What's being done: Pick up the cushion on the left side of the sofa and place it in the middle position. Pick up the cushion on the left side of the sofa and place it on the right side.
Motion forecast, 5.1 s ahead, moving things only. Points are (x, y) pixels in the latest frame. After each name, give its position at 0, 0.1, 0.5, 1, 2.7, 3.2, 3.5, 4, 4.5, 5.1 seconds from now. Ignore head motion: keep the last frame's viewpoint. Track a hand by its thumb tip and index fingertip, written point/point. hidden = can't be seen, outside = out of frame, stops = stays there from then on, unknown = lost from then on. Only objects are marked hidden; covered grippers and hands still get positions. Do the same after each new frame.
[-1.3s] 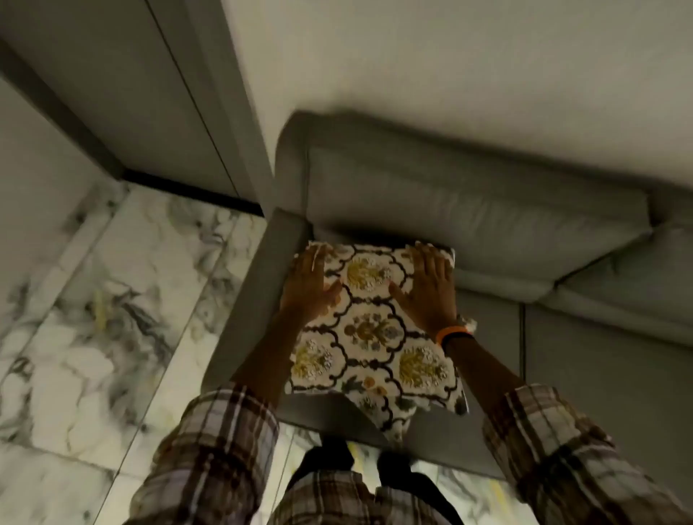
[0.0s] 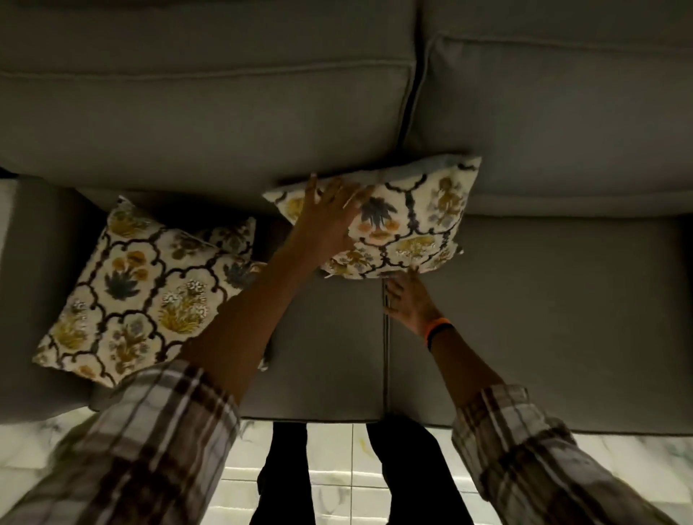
floral patterned cushion: (381, 220) (382, 217) (384, 218) (397, 218) (362, 225) stops
floral patterned cushion: (149, 298) (149, 298) (149, 298) (149, 298) outside outside outside outside (553, 245) (553, 245)
floral patterned cushion: (227, 238) (227, 238) (227, 238) (227, 238) (227, 238) (227, 238) (227, 238) (227, 238) (227, 238) (168, 299)
left hand: (356, 242)/(363, 183) (347, 247)/(352, 190) (354, 226)/(315, 206) (324, 258)/(275, 219) outside outside outside/(666, 193) (684, 236)/(647, 205) (422, 313)/(406, 281) (142, 301)/(125, 304)
right hand: (410, 263)/(392, 272) (401, 259)/(395, 264) (423, 247)/(451, 202) (397, 279)/(427, 260) outside/(690, 228) outside/(667, 259) outside outside (446, 313)/(474, 294) (201, 290)/(236, 269)

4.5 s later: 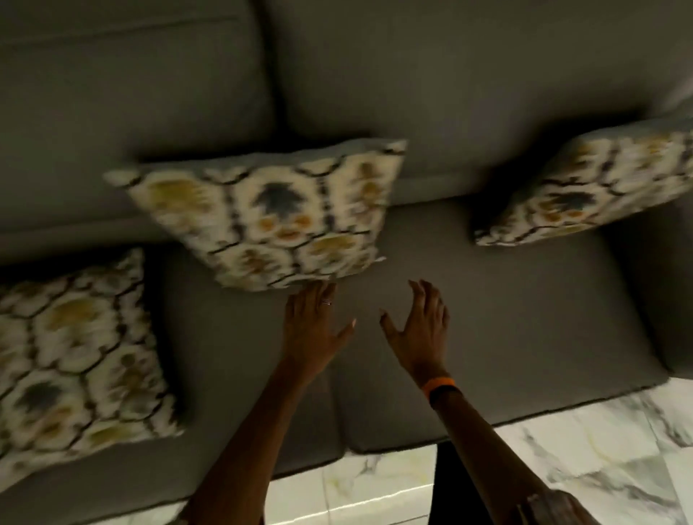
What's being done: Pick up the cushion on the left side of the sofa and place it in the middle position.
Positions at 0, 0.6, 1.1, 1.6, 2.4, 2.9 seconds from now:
floral patterned cushion: (276, 217) (276, 217) (276, 217) (276, 217) (303, 216) (319, 215)
floral patterned cushion: (76, 363) outside outside outside outside outside
left hand: (355, 320)/(332, 287) outside outside outside (252, 262)/(221, 229) (262, 249)/(222, 223)
right hand: (381, 314)/(410, 287) (70, 350)/(126, 314) outside/(27, 271) outside/(62, 265) (342, 248)/(379, 201) (340, 247)/(362, 208)

